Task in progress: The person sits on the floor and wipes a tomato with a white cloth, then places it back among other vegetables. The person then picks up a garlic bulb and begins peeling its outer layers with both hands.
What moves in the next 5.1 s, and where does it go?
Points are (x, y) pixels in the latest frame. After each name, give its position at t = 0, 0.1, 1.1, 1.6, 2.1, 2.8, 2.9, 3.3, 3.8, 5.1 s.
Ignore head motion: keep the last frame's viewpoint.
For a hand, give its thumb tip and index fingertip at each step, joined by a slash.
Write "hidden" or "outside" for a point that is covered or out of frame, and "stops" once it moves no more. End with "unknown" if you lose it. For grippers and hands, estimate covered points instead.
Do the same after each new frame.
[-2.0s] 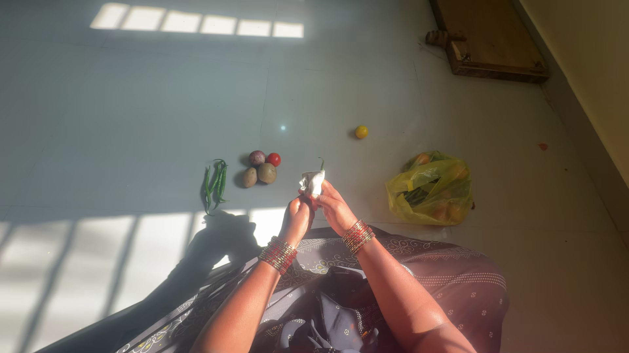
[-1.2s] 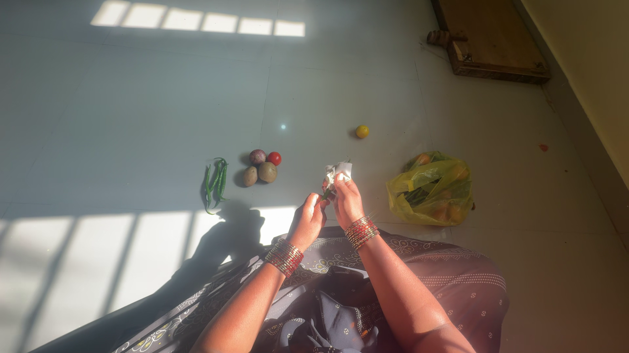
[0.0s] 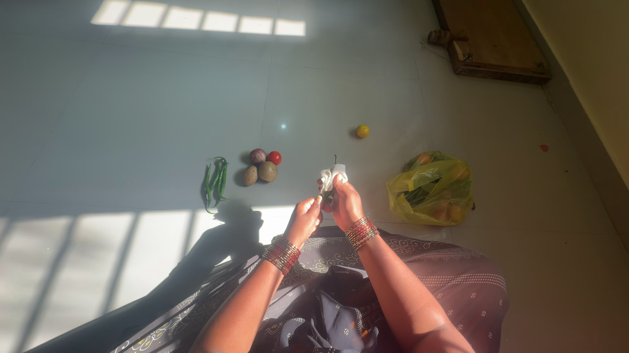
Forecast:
green chili: (329, 188) (331, 189) (323, 172) (327, 192) (334, 192) (334, 191) (336, 190) (333, 173) (333, 190) (262, 179)
white cloth: (333, 176) (336, 177) (319, 183) (327, 180) (336, 178) (336, 179) (339, 179) (320, 184) (336, 179) (338, 197)
left hand: (319, 199)/(325, 212) (322, 201)/(326, 215) (310, 198)/(318, 206) (317, 203)/(320, 211) (325, 203)/(326, 217) (323, 202)/(327, 215) (325, 202)/(330, 213) (313, 197)/(318, 209) (323, 203)/(326, 216) (255, 195)/(253, 196)
right hand: (339, 175)/(324, 176) (343, 176)/(329, 177) (323, 183)/(312, 184) (333, 180)/(320, 181) (344, 174)/(327, 178) (344, 175)/(330, 177) (347, 174)/(334, 177) (324, 184)/(314, 189) (343, 176)/(330, 179) (337, 200)/(339, 201)

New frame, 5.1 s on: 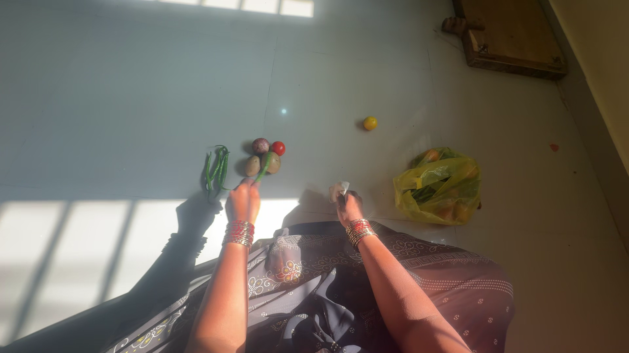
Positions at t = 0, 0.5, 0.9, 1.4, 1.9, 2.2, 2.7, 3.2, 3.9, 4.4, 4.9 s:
green chili: (264, 168) (226, 164) (230, 156) (246, 181) stops
white cloth: (339, 190) (336, 193) (335, 195) (352, 166) (431, 189) hidden hidden hidden hidden hidden (423, 203)
left hand: (256, 184)/(254, 184) (221, 188)/(219, 189) (229, 187)/(214, 191) (282, 198)/(275, 190) (300, 217)/(295, 212) stops
right hand: (338, 193)/(340, 194) (335, 198)/(337, 194) (335, 200)/(338, 197) (353, 176)/(352, 165) (429, 194)/(429, 197) (419, 184)/(430, 182) (421, 184)/(429, 176) (441, 190)/(446, 186) (424, 205)/(445, 198) (422, 203)/(440, 198) (412, 207)/(424, 201)

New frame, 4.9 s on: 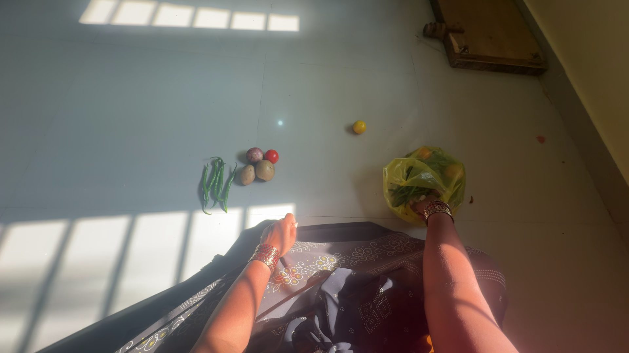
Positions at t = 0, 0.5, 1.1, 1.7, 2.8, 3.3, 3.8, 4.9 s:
white cloth: (419, 201) (417, 185) (391, 181) (321, 153) (320, 156) (319, 141) hidden hidden
large red tomato: hidden hidden (375, 180) (299, 176) (314, 167) (326, 148) (298, 144) (318, 183)
yellow plastic bag of vegetables: (425, 184) (423, 183) (426, 197) stops
left hand: (293, 224)/(291, 222) (294, 224)/(292, 221) (326, 215)/(325, 213) (286, 169)/(294, 171) (295, 282)/(284, 285) (303, 280)/(291, 280) (311, 290)/(305, 282) (296, 192)/(305, 200)
right hand: (408, 206)/(419, 199) (407, 193)/(416, 186) (381, 192)/(379, 173) (313, 158)/(311, 153) (320, 150)/(309, 154) (336, 136)/(324, 138) (309, 128)/(297, 131) (333, 171)/(316, 170)

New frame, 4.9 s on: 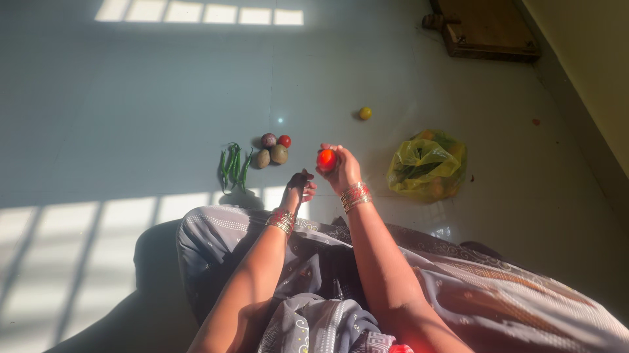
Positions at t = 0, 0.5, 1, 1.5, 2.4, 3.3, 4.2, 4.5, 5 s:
white cloth: hidden (296, 174) (298, 170) (326, 160) (314, 165) (330, 165) (322, 165) (325, 167) (313, 167)
large red tomato: (326, 159) hidden hidden hidden hidden (325, 180) (317, 174) (319, 176) (310, 169)
left hand: (304, 171)/(313, 178) (291, 170)/(306, 170) (292, 170)/(306, 168) (317, 163)/(331, 163) (305, 168)/(315, 165) (324, 178)/(330, 174) (318, 172)/(319, 164) (322, 181)/(324, 171) (305, 166)/(311, 161)
right hand: (340, 147)/(324, 146) (299, 179)/(299, 156) (304, 176)/(305, 160) (330, 164)/(331, 155) (314, 170)/(320, 158) (335, 165)/(326, 163) (327, 167)/(326, 156) (330, 166)/(326, 158) (312, 173)/(321, 158)

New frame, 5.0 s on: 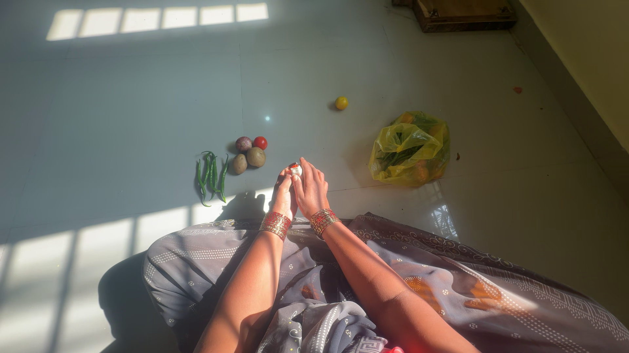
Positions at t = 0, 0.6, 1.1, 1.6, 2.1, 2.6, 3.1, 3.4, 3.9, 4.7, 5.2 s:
white cloth: (297, 171) (300, 169) (313, 165) (313, 164) (301, 169) (307, 165) (317, 164) (296, 172) (311, 164) (309, 166) (319, 165)
large red tomato: (295, 173) (296, 174) (309, 179) (308, 180) (296, 171) (304, 176) (311, 181) (295, 172) (306, 179) (310, 181) (312, 183)
left hand: (289, 170)/(295, 164) (290, 169)/(301, 167) (303, 174)/(310, 170) (303, 173)/(311, 173) (290, 169)/(302, 166) (296, 168)/(304, 168) (304, 175)/(313, 173) (287, 168)/(297, 167) (300, 170)/(308, 170) (296, 172)/(308, 171) (303, 175)/(315, 174)
right hand: (296, 177)/(304, 160) (299, 172)/(306, 159) (316, 164)/(315, 156) (318, 165)/(314, 159) (300, 170)/(304, 160) (309, 166)/(306, 163) (318, 163)/(308, 159) (298, 173)/(301, 159) (314, 165)/(309, 160) (309, 167)/(305, 159) (319, 164)/(307, 162)

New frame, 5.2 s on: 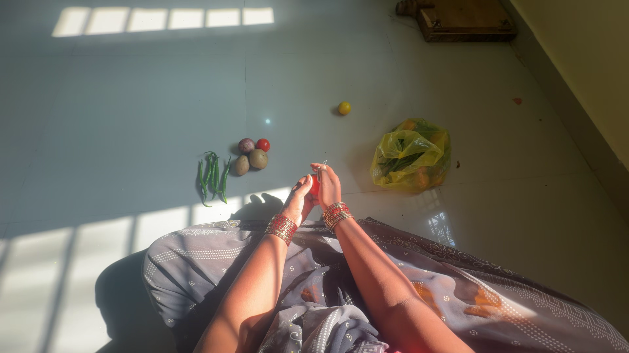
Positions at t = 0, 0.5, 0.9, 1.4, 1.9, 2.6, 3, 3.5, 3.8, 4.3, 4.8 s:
white cloth: (322, 167) (306, 173) (313, 169) (324, 166) (313, 170) (309, 169) (306, 172) (321, 168) (304, 173) (315, 167) (324, 166)
large red tomato: (316, 184) (312, 183) (309, 182) (317, 185) hidden hidden hidden (315, 184) (298, 178) (310, 183) (316, 183)
left hand: (307, 177)/(319, 176) (296, 171)/(312, 171) (303, 170)/(314, 174) (312, 177)/(318, 177) (301, 176)/(311, 175) (301, 174)/(313, 173) (297, 172)/(310, 171) (308, 174)/(320, 177) (292, 170)/(304, 169) (304, 174)/(316, 175) (309, 176)/(320, 174)
right hand: (323, 166)/(311, 164) (308, 172)/(303, 167) (315, 169)/(306, 165) (324, 166)/(313, 162) (315, 169)/(307, 164) (313, 169)/(306, 165) (306, 171)/(304, 164) (323, 166)/(311, 166) (301, 174)/(306, 164) (316, 168)/(308, 168) (324, 166)/(312, 169)

